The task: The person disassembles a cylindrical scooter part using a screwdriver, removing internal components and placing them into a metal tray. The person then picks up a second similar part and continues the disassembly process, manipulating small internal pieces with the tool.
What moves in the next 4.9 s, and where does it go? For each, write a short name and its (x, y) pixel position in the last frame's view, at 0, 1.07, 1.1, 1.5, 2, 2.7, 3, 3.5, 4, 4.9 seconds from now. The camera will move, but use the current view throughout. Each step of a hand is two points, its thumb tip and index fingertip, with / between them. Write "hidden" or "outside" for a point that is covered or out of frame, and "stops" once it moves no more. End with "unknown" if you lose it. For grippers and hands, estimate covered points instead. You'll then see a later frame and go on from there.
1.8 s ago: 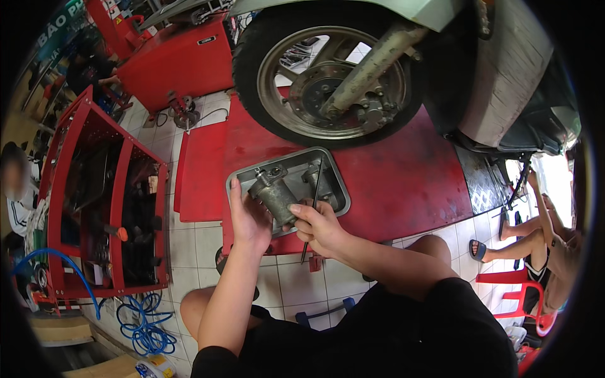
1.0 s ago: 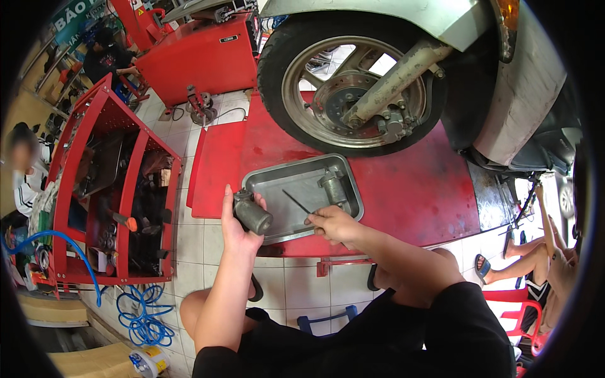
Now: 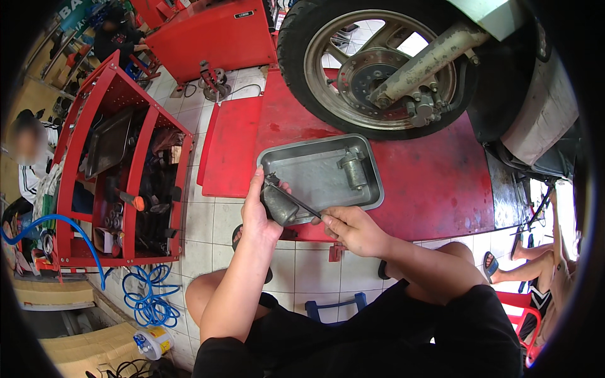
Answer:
cylindrical metal starter motor housing: (280, 205) (281, 205) (281, 205) (285, 207) (295, 213) stops
long black screwdriver shaft: (310, 211) (311, 215) (316, 219) (312, 210) (323, 240) (323, 242) (324, 243) (322, 244) (323, 245) (328, 242)
metal starter motor end cap: (269, 181) (271, 181) (272, 181) (272, 183) (293, 186) stops
left hand: (257, 167)/(271, 176) (261, 168)/(270, 175) (261, 168)/(270, 175) (265, 170)/(271, 177) (291, 174)/(291, 183) (288, 173)/(292, 184) stops
right hand: (326, 219)/(318, 224) (324, 222)/(315, 234) (325, 222)/(316, 235) (328, 221)/(324, 222) (319, 254)/(319, 244) (325, 259)/(313, 250) (325, 258)/(313, 244) (326, 258)/(311, 246) (325, 259)/(314, 250) (324, 252)/(318, 245)

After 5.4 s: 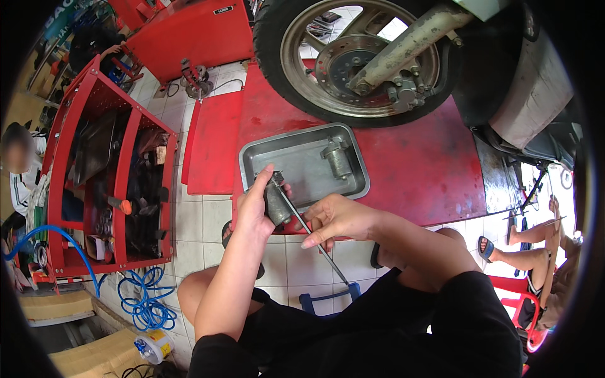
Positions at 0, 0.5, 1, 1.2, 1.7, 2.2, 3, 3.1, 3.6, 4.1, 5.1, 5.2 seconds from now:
cylindrical metal starter motor housing: (277, 206) (267, 207) (265, 200) (270, 202) (268, 190) (271, 186) (276, 190) (277, 191) (276, 196) (238, 191) (237, 186) (235, 185)
long black screwdriver shaft: (312, 234) (298, 234) (293, 237) (298, 243) (299, 231) (312, 221) (341, 238) (344, 240) (339, 231) (334, 221) (300, 190) (304, 210)
metal starter motor end cap: (276, 178) (262, 180) (262, 177) (268, 177) (267, 171) (269, 167) (276, 170) (278, 171) (274, 171) (224, 170) (226, 166) (224, 165)
left hand: (269, 165)/(275, 175) (259, 162)/(265, 172) (260, 162)/(265, 174) (263, 165)/(268, 177) (261, 157)/(267, 167) (265, 153)/(273, 161) (272, 160)/(286, 167) (274, 160)/(286, 168) (265, 157)/(277, 167) (211, 153)/(226, 161) (211, 151)/(225, 160) (215, 149)/(225, 158)
right hand: (307, 242)/(302, 232) (293, 238)/(283, 231) (287, 228)/(275, 226) (285, 230)/(278, 224) (277, 225)/(279, 217) (286, 204)/(290, 201) (304, 197)/(292, 174) (304, 198)/(291, 175) (303, 197)/(287, 174) (293, 200)/(286, 187) (276, 182)/(274, 193) (283, 192)/(282, 204)

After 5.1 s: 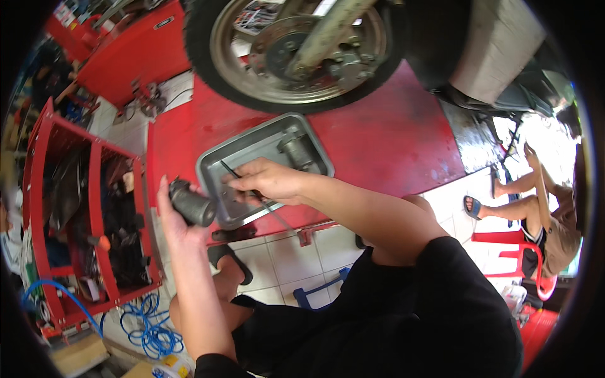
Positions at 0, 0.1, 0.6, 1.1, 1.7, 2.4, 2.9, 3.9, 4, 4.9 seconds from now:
cylindrical metal starter motor housing: (194, 207) (193, 206) (215, 203) (234, 181) (242, 175) (230, 210) (231, 213) (242, 218) (243, 217) (253, 222)
long black screwdriver shaft: (256, 195) (265, 214) (245, 175) (244, 158) (254, 166) (291, 204) (263, 209) (279, 228) (279, 229) (285, 252)
metal starter motor end cap: (179, 190) (177, 189) (199, 186) (219, 166) (229, 161) (206, 200) (209, 200) (223, 199) (224, 198) (235, 200)
left hand: (161, 179)/(176, 184) (164, 176)/(176, 182) (186, 175)/(197, 173) (200, 166)/(222, 155) (197, 173)/(224, 161) (179, 186)/(209, 188) (193, 192)/(209, 192) (205, 191)/(218, 193) (207, 190)/(220, 192) (219, 187)/(234, 197)
right hand: (230, 193)/(232, 204) (239, 201)/(242, 213) (244, 206)/(249, 185) (247, 193)/(262, 165) (249, 174)/(254, 160) (275, 195)/(270, 205) (279, 213)/(277, 220) (283, 243)/(283, 235) (284, 246)/(282, 235) (283, 262)/(274, 254)

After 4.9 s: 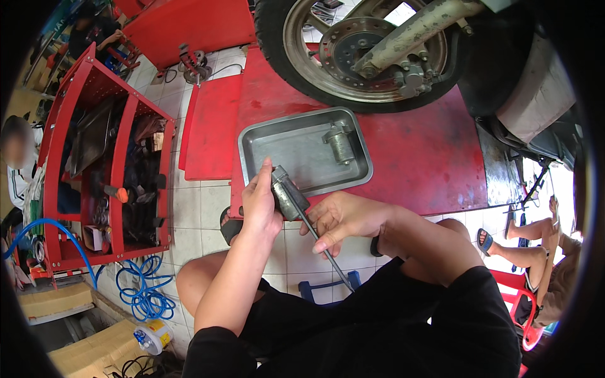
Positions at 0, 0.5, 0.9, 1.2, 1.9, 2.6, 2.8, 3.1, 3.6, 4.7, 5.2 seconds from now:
long black screwdriver shaft: (318, 237) (321, 227) (315, 230) (318, 228) (313, 229) (315, 230) (317, 227) (318, 228) (321, 228) (323, 225) (320, 223)
right hand: (315, 246)/(304, 238) (321, 243)/(304, 231) (319, 244)/(299, 223) (315, 244)/(307, 234) (319, 251)/(306, 244) (322, 250)/(309, 240) (319, 247)/(307, 234) (322, 248)/(309, 235) (321, 244)/(309, 232) (317, 238)/(313, 229) (316, 227)/(306, 223)

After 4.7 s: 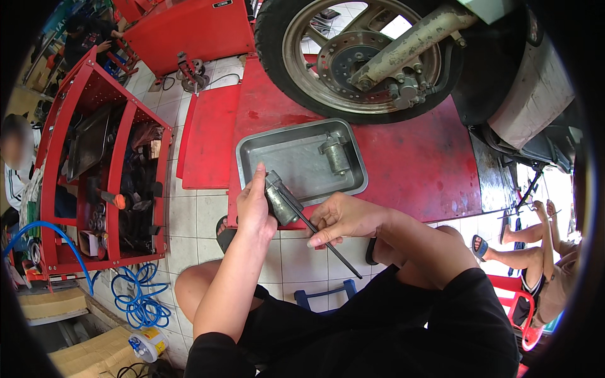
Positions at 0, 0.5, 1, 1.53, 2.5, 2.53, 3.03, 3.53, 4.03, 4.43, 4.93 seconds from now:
cylindrical metal starter motor housing: (284, 204) (282, 205) (272, 202) (285, 206) (252, 193) (245, 191) (228, 188) (230, 187) (231, 189) stops
long black screwdriver shaft: (320, 233) (317, 231) (313, 222) (309, 194) (314, 159) (315, 159) (306, 184) (282, 178) (286, 194) (280, 182) (297, 189)
metal starter motor end cap: (271, 180) (270, 180) (258, 179) (273, 185) (234, 176) (226, 174) (206, 173) (207, 172) (207, 173) (209, 172) (213, 171)
small dark screw: hidden hidden hidden hidden (267, 180) (267, 180) (267, 180) (267, 180) (267, 180) (266, 184) (283, 193)
left hand: (260, 164)/(271, 178) (257, 164)/(269, 178) (244, 162)/(257, 173) (261, 168)/(271, 180) (221, 162)/(236, 172) (211, 162)/(227, 170) (189, 161)/(207, 167) (192, 160)/(209, 166) (191, 161)/(211, 167) (193, 161)/(212, 166) (197, 159)/(216, 165)
right hand: (314, 246)/(310, 238) (313, 235)/(302, 232) (310, 223)/(301, 222) (306, 203)/(310, 195) (302, 179)/(308, 177) (303, 178)/(309, 177) (300, 189)/(298, 183) (302, 190)/(293, 184) (316, 194)/(298, 189) (311, 188)/(295, 183) (325, 193)/(317, 190)

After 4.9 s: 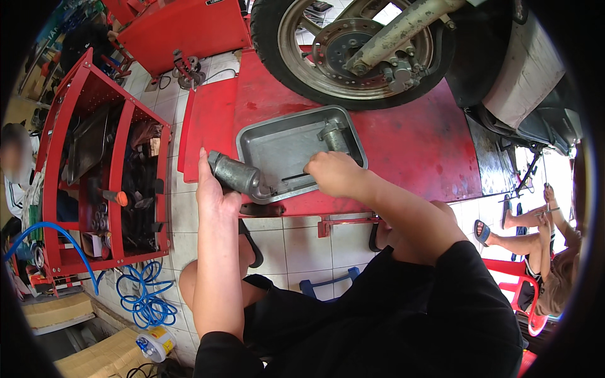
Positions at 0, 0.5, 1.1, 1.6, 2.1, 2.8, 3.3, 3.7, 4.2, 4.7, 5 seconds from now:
cylindrical metal starter motor housing: (237, 176) (240, 174) (241, 173) (241, 173) (239, 172) (285, 162) (300, 170) (290, 178) (294, 178) (252, 168) (247, 161)
long black screwdriver shaft: (298, 176) (297, 186) (301, 180) (298, 184) (292, 179) (323, 167) (329, 157) (327, 149) (357, 163) (387, 189) (340, 132)
metal starter motor end cap: (215, 161) (216, 159) (218, 158) (218, 158) (217, 157) (271, 142) (282, 153) (296, 171) (330, 171) (394, 135) (323, 144)
left hand: (199, 149)/(217, 155) (201, 147)/(219, 153) (203, 146)/(221, 152) (203, 147)/(221, 153) (203, 144)/(222, 152) (253, 129)/(274, 133) (312, 156)/(304, 151) (305, 180)/(296, 167) (303, 179)/(294, 163) (277, 160)/(268, 159) (273, 151)/(262, 149)
right hand: (326, 178)/(318, 176) (325, 187)/(322, 185) (326, 186)/(324, 185) (324, 189)/(321, 187) (317, 180)/(308, 174) (298, 180)/(301, 177) (316, 193)/(323, 157) (315, 195)/(320, 140) (335, 191)/(343, 138) (421, 124)/(362, 120) (322, 161)/(329, 148)

